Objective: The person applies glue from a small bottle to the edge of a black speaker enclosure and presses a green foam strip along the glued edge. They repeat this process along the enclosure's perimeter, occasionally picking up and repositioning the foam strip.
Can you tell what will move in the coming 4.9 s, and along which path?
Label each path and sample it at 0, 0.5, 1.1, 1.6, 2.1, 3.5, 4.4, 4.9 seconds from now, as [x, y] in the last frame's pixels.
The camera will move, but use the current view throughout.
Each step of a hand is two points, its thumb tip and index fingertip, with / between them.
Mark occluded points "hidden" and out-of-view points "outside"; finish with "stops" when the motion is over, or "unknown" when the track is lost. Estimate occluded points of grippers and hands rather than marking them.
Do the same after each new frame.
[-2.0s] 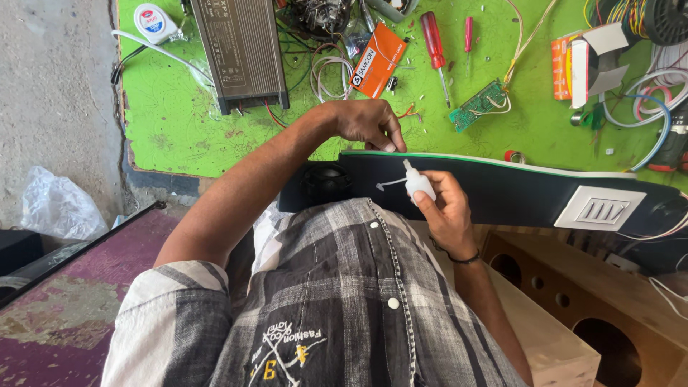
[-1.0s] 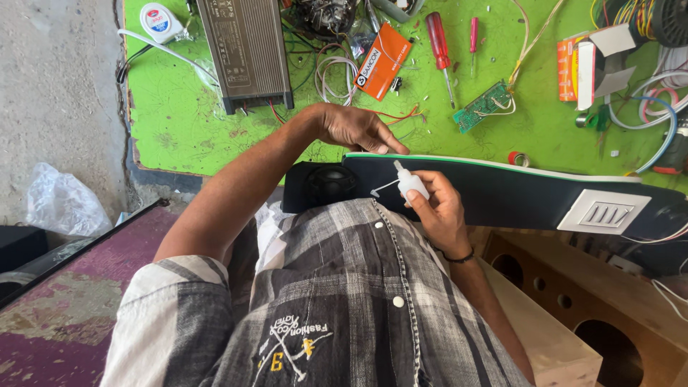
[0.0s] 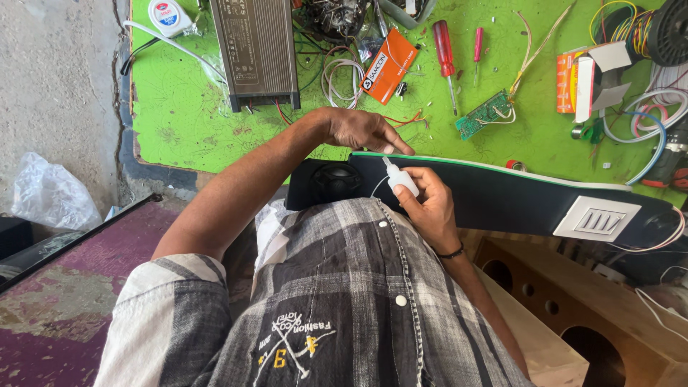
small white glue bottle: [401, 180] [400, 179] [406, 178] [406, 177] [411, 178] [509, 107] [441, 88] [441, 88]
right hand: [396, 186]/[402, 171] [396, 184]/[402, 171] [399, 180]/[406, 162] [398, 180]/[408, 158] [403, 182]/[413, 161] [498, 111]/[515, 93] [441, 109]/[450, 105] [419, 158]/[419, 150]

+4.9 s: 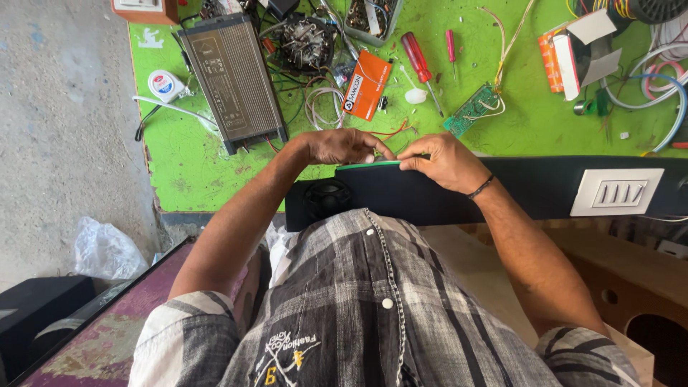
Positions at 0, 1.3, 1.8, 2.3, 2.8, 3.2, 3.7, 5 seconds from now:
small white glue bottle: [416, 96] [416, 96] [416, 96] [416, 96] [416, 96] [416, 97] [474, 107] [417, 192]
left hand: [375, 162]/[392, 161] [375, 166]/[389, 162] [390, 162]/[404, 158] [395, 163]/[413, 162] stops
right hand: [402, 167]/[402, 159] [418, 168]/[416, 162] [419, 167]/[418, 162] [422, 167]/[424, 162] [440, 108]/[449, 86] [409, 104]/[412, 85] [478, 112]/[477, 90] [413, 196]/[416, 182]

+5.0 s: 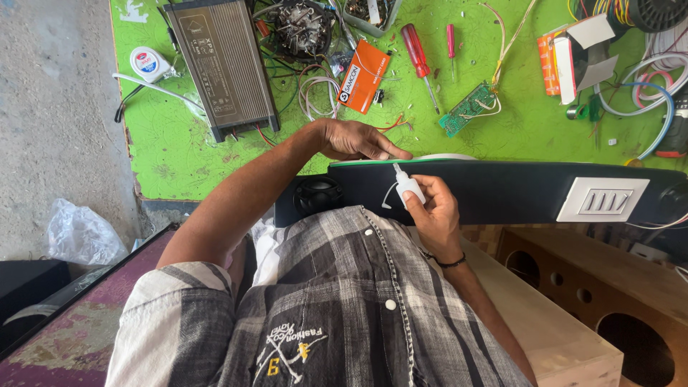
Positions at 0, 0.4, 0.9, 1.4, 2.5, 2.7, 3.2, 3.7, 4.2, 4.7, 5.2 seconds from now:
small white glue bottle: [410, 189] [410, 188] [428, 181] [416, 181] [420, 182] [416, 182] [415, 181] [415, 180] [413, 173] [421, 170] [412, 172]
right hand: [406, 193]/[410, 179] [406, 192]/[412, 177] [427, 186]/[429, 171] [409, 187]/[420, 170] [416, 185]/[424, 168] [417, 185]/[419, 171] [415, 182]/[417, 171] [416, 183]/[418, 171] [410, 175]/[418, 160] [421, 172]/[423, 159] [411, 175]/[417, 162]

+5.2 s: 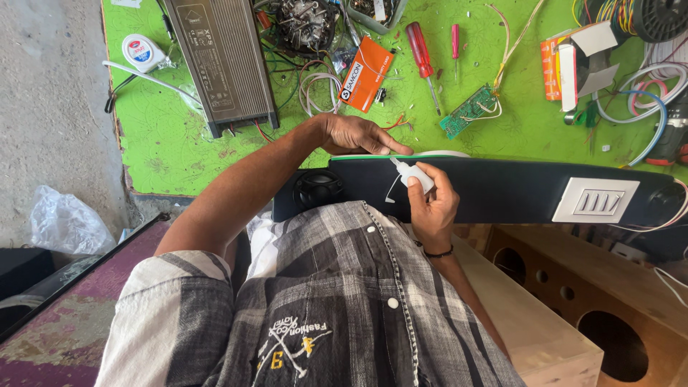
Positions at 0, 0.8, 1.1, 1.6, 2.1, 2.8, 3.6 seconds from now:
small white glue bottle: [414, 176] [428, 178] [483, 164] [428, 96] stops
right hand: [412, 179]/[419, 166] [428, 184]/[435, 167] [492, 175]/[489, 152] [414, 103]/[422, 81] [445, 103]/[458, 80] [437, 171]/[431, 164] [420, 171]/[421, 165]

